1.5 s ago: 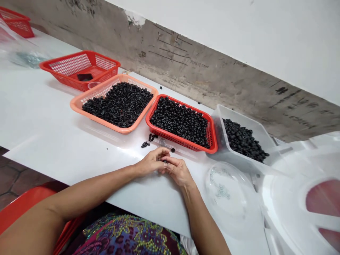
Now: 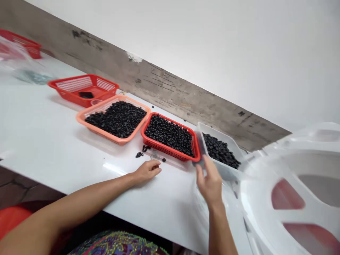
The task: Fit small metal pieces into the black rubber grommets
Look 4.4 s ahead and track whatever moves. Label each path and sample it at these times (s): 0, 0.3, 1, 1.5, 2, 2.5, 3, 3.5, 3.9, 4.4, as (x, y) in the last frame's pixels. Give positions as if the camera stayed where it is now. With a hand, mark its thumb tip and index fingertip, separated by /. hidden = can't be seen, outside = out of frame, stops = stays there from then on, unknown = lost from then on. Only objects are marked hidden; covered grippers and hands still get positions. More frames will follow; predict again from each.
black rubber grommet cap: (164, 160) (164, 160) (164, 160) (164, 160) (164, 160) (164, 160) (164, 160) (156, 160) hidden hidden
left hand: (160, 170)/(161, 166) (158, 174)/(162, 169) (135, 185)/(140, 181) (90, 161)/(89, 153) (107, 163)/(103, 156) (134, 163)/(131, 151) (146, 157)/(147, 141) (144, 155)/(144, 146) (146, 158)/(148, 156) (145, 156)/(145, 153)
right hand: (198, 166)/(203, 155) (161, 204)/(159, 192) (157, 207)/(157, 196) (157, 211)/(156, 200) (158, 214)/(156, 202) (160, 216)/(156, 205) (168, 166)/(166, 162) (156, 159)/(156, 159) (154, 157)/(153, 154) (160, 157)/(155, 155)

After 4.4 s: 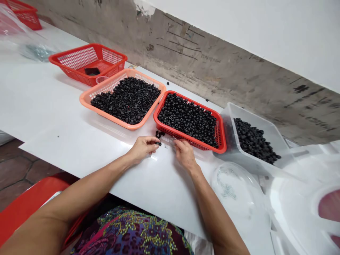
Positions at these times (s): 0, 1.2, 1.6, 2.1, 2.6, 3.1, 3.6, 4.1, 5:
black rubber grommet: (159, 144) (161, 149) (161, 150) (161, 150) (163, 153) (165, 158) (164, 160) (165, 166) (163, 161)
left hand: (160, 146)/(160, 142) (162, 150)/(162, 147) (162, 151)/(162, 148) (161, 153)/(162, 149) (163, 156)/(164, 151) (166, 161)/(167, 157) (164, 164)/(166, 160) (164, 168)/(167, 164) (163, 164)/(165, 159)
right hand: (177, 146)/(171, 142) (188, 154)/(184, 152) (187, 153)/(184, 152) (188, 152)/(187, 153) (180, 155)/(179, 155) (168, 161)/(167, 165) (166, 161)/(166, 164) (172, 153)/(170, 155) (169, 150)/(167, 148)

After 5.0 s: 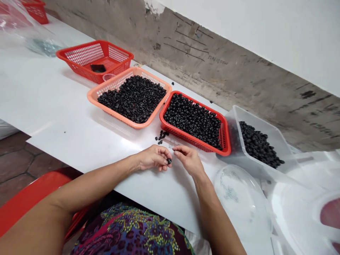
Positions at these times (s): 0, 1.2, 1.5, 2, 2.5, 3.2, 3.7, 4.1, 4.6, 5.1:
black rubber grommet: (169, 161) (170, 158) (170, 158) (170, 162) (169, 162) (173, 164) (172, 165) (170, 166) (251, 150) hidden
left hand: (169, 164)/(171, 159) (170, 160)/(172, 159) (170, 160)/(170, 158) (168, 164)/(171, 163) (169, 164)/(170, 163) (173, 166)/(177, 167) (175, 170)/(179, 158) (176, 171)/(178, 168) (175, 160)/(175, 150) (171, 152)/(170, 150)
right hand: (174, 150)/(172, 149) (175, 162)/(173, 161) (175, 162)/(172, 161) (173, 164)/(173, 164) (172, 163)/(172, 164) (178, 168)/(172, 162) (174, 168)/(167, 162) (170, 168)/(165, 166) (246, 153)/(231, 146) unknown

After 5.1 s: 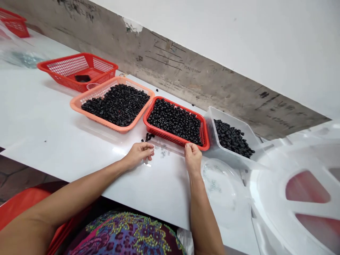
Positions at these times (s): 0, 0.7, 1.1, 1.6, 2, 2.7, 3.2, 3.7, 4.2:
left hand: (155, 149)/(155, 148) (144, 137)/(143, 137) (142, 137)/(141, 134) (144, 144)/(148, 138) (148, 143)/(151, 137) (150, 122)/(153, 121) (161, 134)/(159, 129) (160, 154)/(160, 150) (157, 152)/(158, 150)

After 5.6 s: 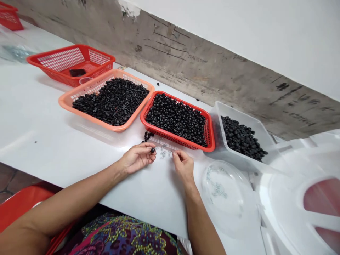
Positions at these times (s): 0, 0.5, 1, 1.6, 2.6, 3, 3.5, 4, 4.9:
black rubber grommet: (152, 150) (135, 135) hidden hidden (148, 145) (155, 153) (156, 157) (156, 157) (157, 161)
black rubber grommet cap: (147, 145) (147, 145) (147, 145) (147, 145) (164, 155) (160, 159) (159, 159) (159, 158) (159, 161)
left hand: (152, 150)/(154, 146) (136, 135)/(137, 132) (139, 131)/(139, 130) (146, 141)/(147, 140) (149, 142)/(148, 139) (154, 155)/(157, 149) (156, 159)/(158, 154) (157, 160)/(158, 156) (155, 162)/(161, 161)
right hand: (175, 152)/(173, 154) (169, 155)/(166, 149) (154, 159)/(152, 152) (151, 160)/(150, 151) (164, 157)/(163, 153) (161, 159)/(160, 157) (161, 159)/(161, 157) (160, 160)/(160, 159) (162, 163)/(159, 165)

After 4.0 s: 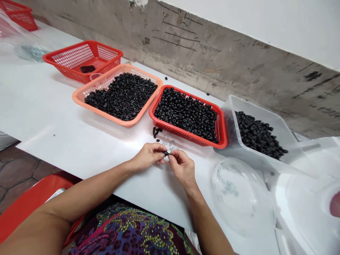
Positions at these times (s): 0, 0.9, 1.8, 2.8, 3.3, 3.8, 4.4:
black rubber grommet: (166, 153) (167, 157) (163, 156) (165, 159) (163, 158) (292, 125) hidden
left hand: (166, 156)/(168, 152) (164, 158)/(171, 158) (161, 158)/(166, 159) (173, 165)/(174, 153) (170, 162)/(170, 148) (166, 153)/(164, 143) (163, 147)/(163, 143)
right hand: (170, 156)/(169, 155) (171, 159)/(168, 161) (167, 159)/(166, 161) (166, 162)/(161, 159) (164, 160)/(158, 156) (279, 131)/(299, 116) (244, 142)/(238, 141)

